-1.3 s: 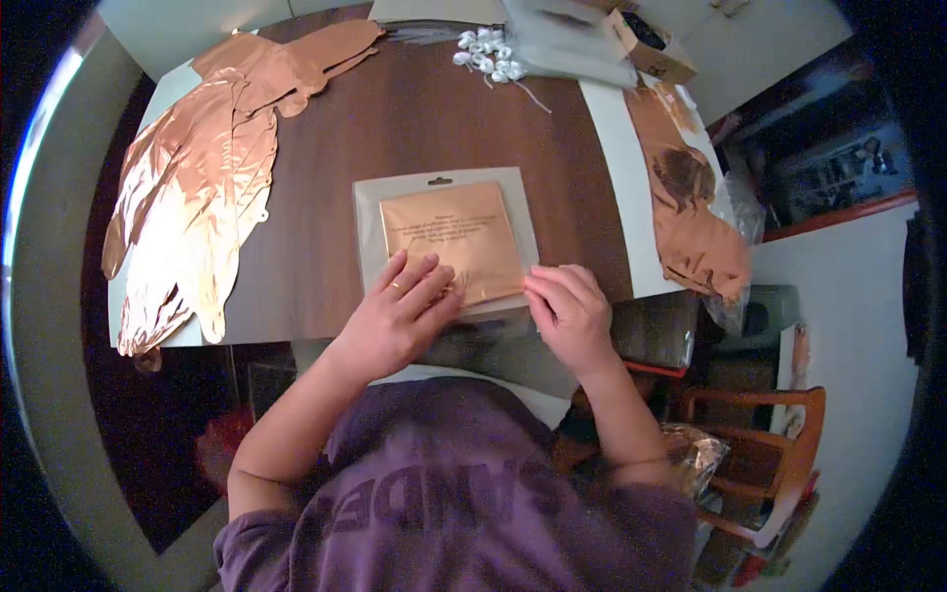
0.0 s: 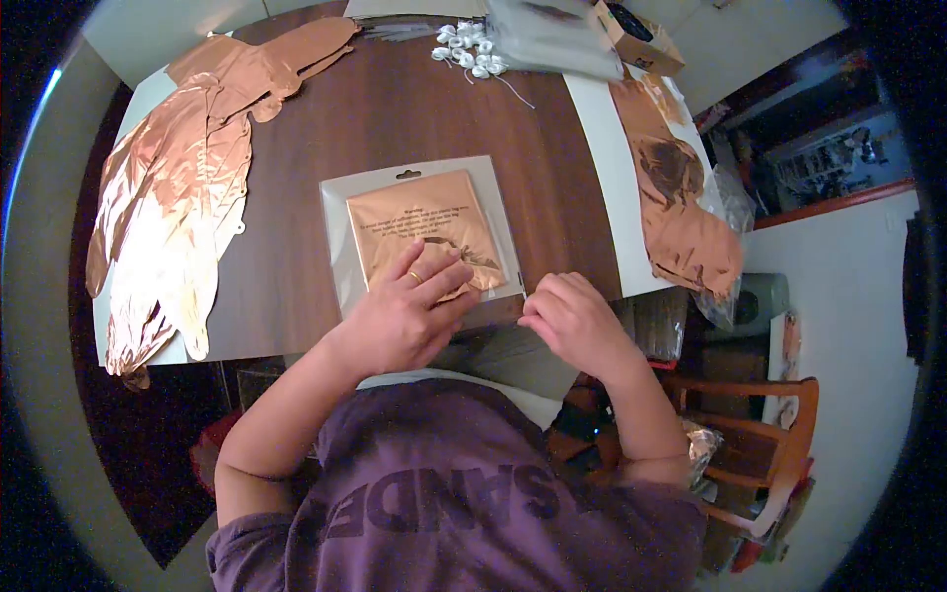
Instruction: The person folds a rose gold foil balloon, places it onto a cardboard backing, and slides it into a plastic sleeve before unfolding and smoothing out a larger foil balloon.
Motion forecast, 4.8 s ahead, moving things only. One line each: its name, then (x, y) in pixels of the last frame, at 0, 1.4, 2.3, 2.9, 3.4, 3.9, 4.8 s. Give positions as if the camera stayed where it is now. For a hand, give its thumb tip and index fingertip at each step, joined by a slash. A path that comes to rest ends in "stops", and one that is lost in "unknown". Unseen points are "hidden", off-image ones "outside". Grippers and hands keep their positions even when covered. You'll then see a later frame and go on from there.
left hand: (447, 329)/(478, 291) (461, 351)/(478, 293) (469, 358)/(481, 335) (463, 360)/(487, 324) (247, 423)/(243, 428) (225, 413)/(226, 413) (373, 356)/(381, 326)
right hand: (525, 326)/(536, 314) (512, 336)/(519, 329) (499, 356)/(506, 347) (485, 366)/(493, 353) (493, 364)/(497, 353) (525, 351)/(531, 343) (511, 326)/(500, 294)

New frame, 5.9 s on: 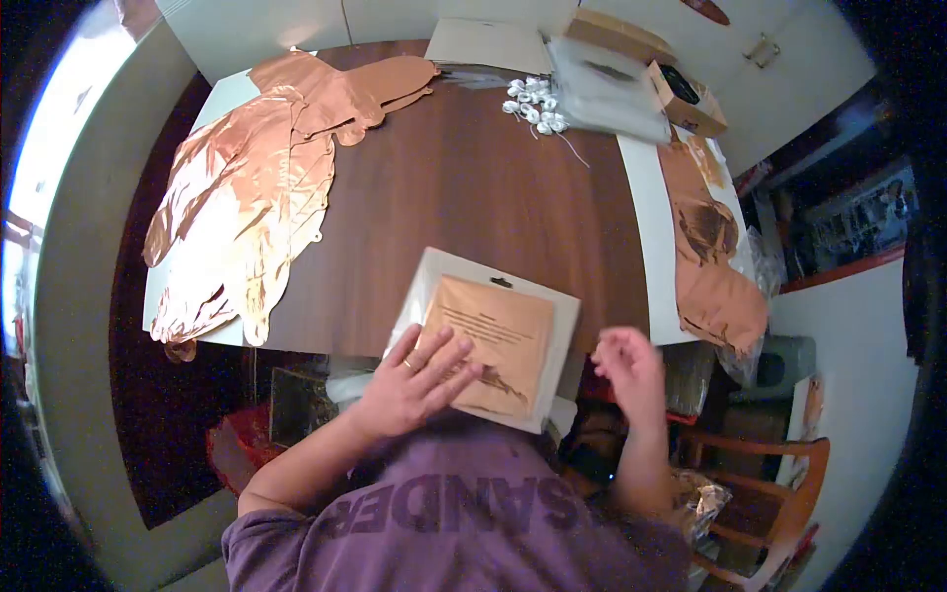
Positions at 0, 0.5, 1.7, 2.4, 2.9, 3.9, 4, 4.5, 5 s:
folded rose gold balloon in plastic sleeve with cardboard backing: (487, 340) (493, 266) hidden hidden hidden hidden hidden hidden hidden
rose gold letter A foil balloon: (241, 204) (241, 204) (241, 204) (229, 201) (364, 242) (490, 226) (497, 223) (385, 267) (385, 267)
rose gold letter B foil balloon: (707, 249) (707, 249) (707, 249) (707, 249) (707, 249) (707, 249) (726, 253) (685, 239) (693, 230)
left hand: (446, 391)/(475, 363) (454, 318)/(397, 225) (445, 412)/(455, 386) (231, 261)/(228, 256) (512, 339)/(516, 323) (428, 221)/(426, 174) (442, 223)/(444, 175) (537, 194)/(548, 165) (678, 199)/(676, 179)
right hand: (591, 351)/(598, 337) (607, 318)/(597, 297) (628, 365)/(636, 362) (420, 251)/(425, 264) (480, 250)/(489, 210) (669, 209)/(671, 215) (687, 184)/(694, 191) (680, 181)/(687, 191) (714, 182)/(714, 187)

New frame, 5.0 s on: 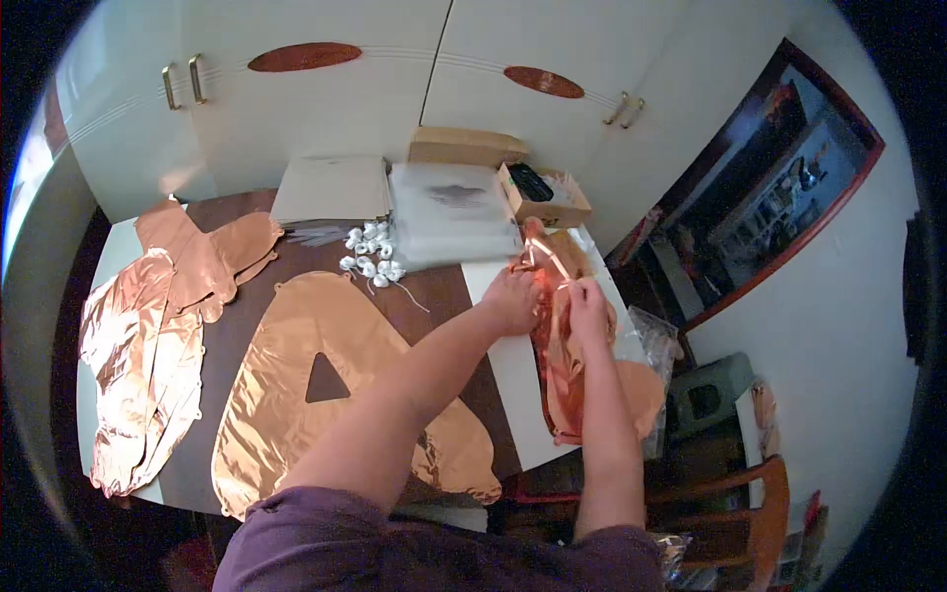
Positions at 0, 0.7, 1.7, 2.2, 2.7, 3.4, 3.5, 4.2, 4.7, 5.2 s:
rose gold letter B foil balloon: (562, 333) (793, 386) (336, 391) (346, 378) (348, 387) stops
rose gold letter Y foil balloon: (204, 249) (204, 249) (204, 249) (201, 246) (203, 245) (205, 253) (205, 255) (197, 246) (176, 199) (56, 165)
stack of rose gold letter A foil balloons: (142, 363) (142, 363) (142, 363) (142, 363) (142, 363) (145, 371) (144, 383) stops
left hand: (536, 312)/(533, 290) (546, 314)/(539, 275) (221, 319)/(221, 301) (221, 288)/(222, 287) (212, 262)/(218, 255) (180, 341)/(158, 314) (184, 370)/(163, 339) (214, 271)/(213, 267) (156, 211)/(161, 220) unknown
right hand: (574, 282)/(577, 286) (812, 295)/(809, 290) (305, 326)/(306, 310) (273, 293)/(271, 282) (240, 290)/(238, 287) (229, 276)/(236, 273) (229, 275)/(235, 272) (207, 258)/(209, 243) (223, 275)/(249, 240) (212, 293)/(220, 253)

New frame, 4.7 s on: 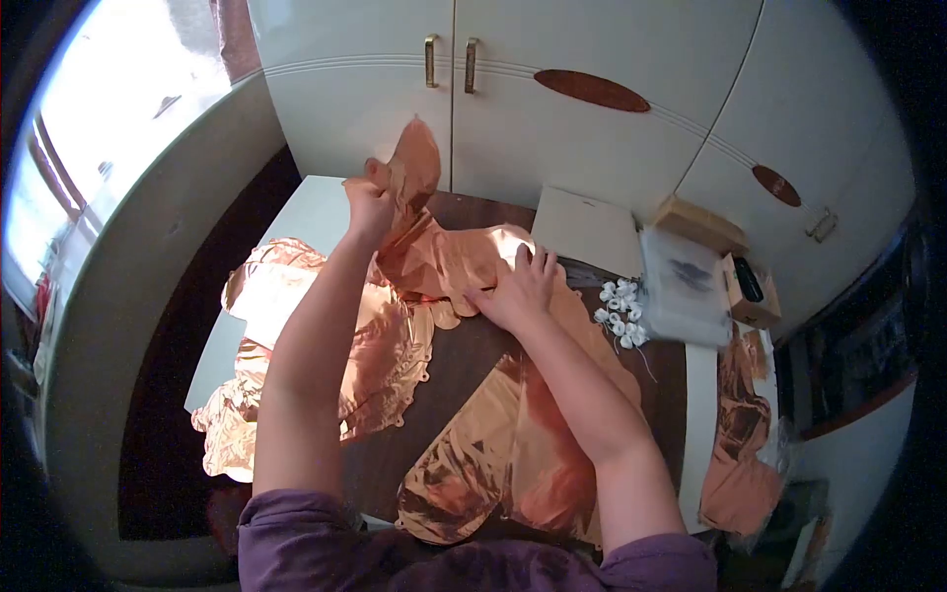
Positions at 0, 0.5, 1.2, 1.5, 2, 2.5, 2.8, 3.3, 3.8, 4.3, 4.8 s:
rose gold letter A foil balloon: (462, 451) (462, 451) (462, 451) (462, 451) (485, 432) (486, 450) stops
rose gold letter B foil balloon: (559, 429) (559, 429) (559, 429) (559, 429) (559, 429) (559, 429) (559, 429) (591, 476) (595, 476) stops
rose gold letter Y foil balloon: (402, 178) (250, 90) (517, 326) (595, 237) (585, 449) (556, 444) (548, 442) (559, 436) (566, 420) (565, 418) (566, 412)
left hand: (392, 187)/(392, 197) (226, 56)/(231, 73) (552, 308)/(553, 296) (528, 492)/(551, 466) (524, 502)/(535, 458) (509, 483)/(522, 446) (513, 495)/(532, 460) (535, 510)/(553, 474) (554, 497)/(574, 470) (562, 500)/(584, 475) (564, 501)/(594, 478)
right hand: (471, 285)/(504, 258) (449, 298)/(464, 258) (584, 328)/(581, 303) (707, 220)/(705, 224) (622, 521)/(620, 511) (587, 544)/(585, 529) (581, 557)/(581, 542) (603, 559)/(585, 562) (614, 541)/(607, 534) (616, 541)/(611, 536) (607, 545)/(613, 539)

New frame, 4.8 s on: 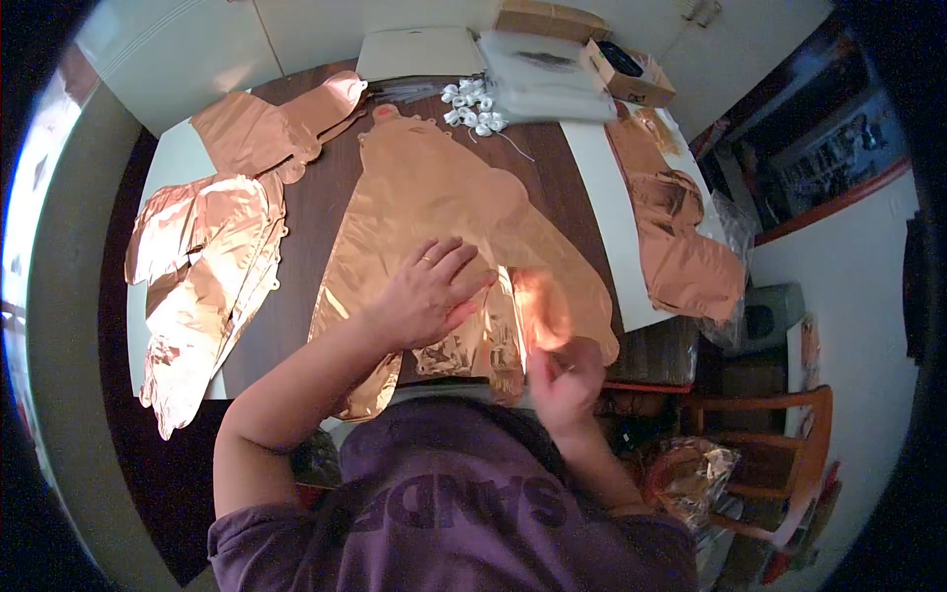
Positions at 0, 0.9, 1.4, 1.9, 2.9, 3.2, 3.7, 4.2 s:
rose gold letter B foil balloon: (506, 274) (480, 279) (479, 279) (481, 273) (472, 267) (470, 248) (463, 249) (458, 253)
rose gold letter Y foil balloon: (426, 207) (422, 201) (420, 202) (421, 203) (414, 204) (408, 194) (400, 189) (399, 185)
left hand: (468, 309)/(487, 271) (448, 311)/(487, 267) (440, 314)/(489, 264) (478, 310)/(502, 273) (475, 308)/(491, 260) (453, 306)/(444, 248) stops
right hand: (537, 347)/(541, 338) (501, 328)/(503, 281) (498, 334)/(501, 278) (498, 335)/(501, 281) (515, 356)/(507, 322) (503, 196)/(520, 182) (472, 197)/(462, 186) (459, 232)/(452, 187)

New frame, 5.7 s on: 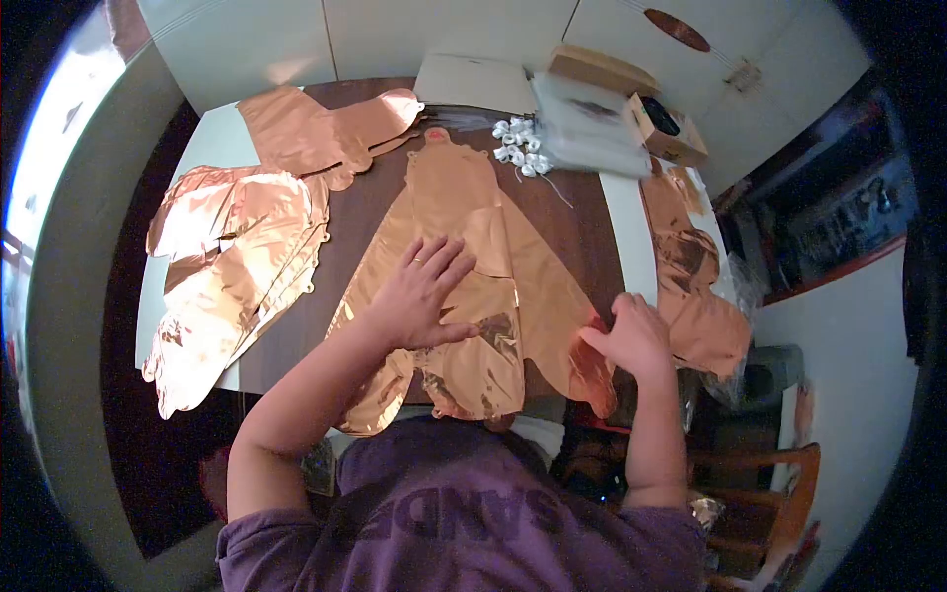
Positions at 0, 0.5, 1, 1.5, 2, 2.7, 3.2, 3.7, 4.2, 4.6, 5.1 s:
rose gold letter A foil balloon: (547, 303) (547, 309) (466, 308) (458, 316) (452, 316) (454, 308) (454, 309) (453, 309) (454, 307) (453, 312) (450, 320)
right hand: (595, 330)/(617, 312) (590, 322)/(616, 317) (465, 376)/(472, 366) (478, 285)/(494, 230) (480, 281)/(498, 224) (478, 266)/(493, 213) (472, 271)/(488, 214) (480, 266)/(496, 211) (471, 242)/(490, 193) (487, 279)/(502, 222) (473, 307)/(491, 245)

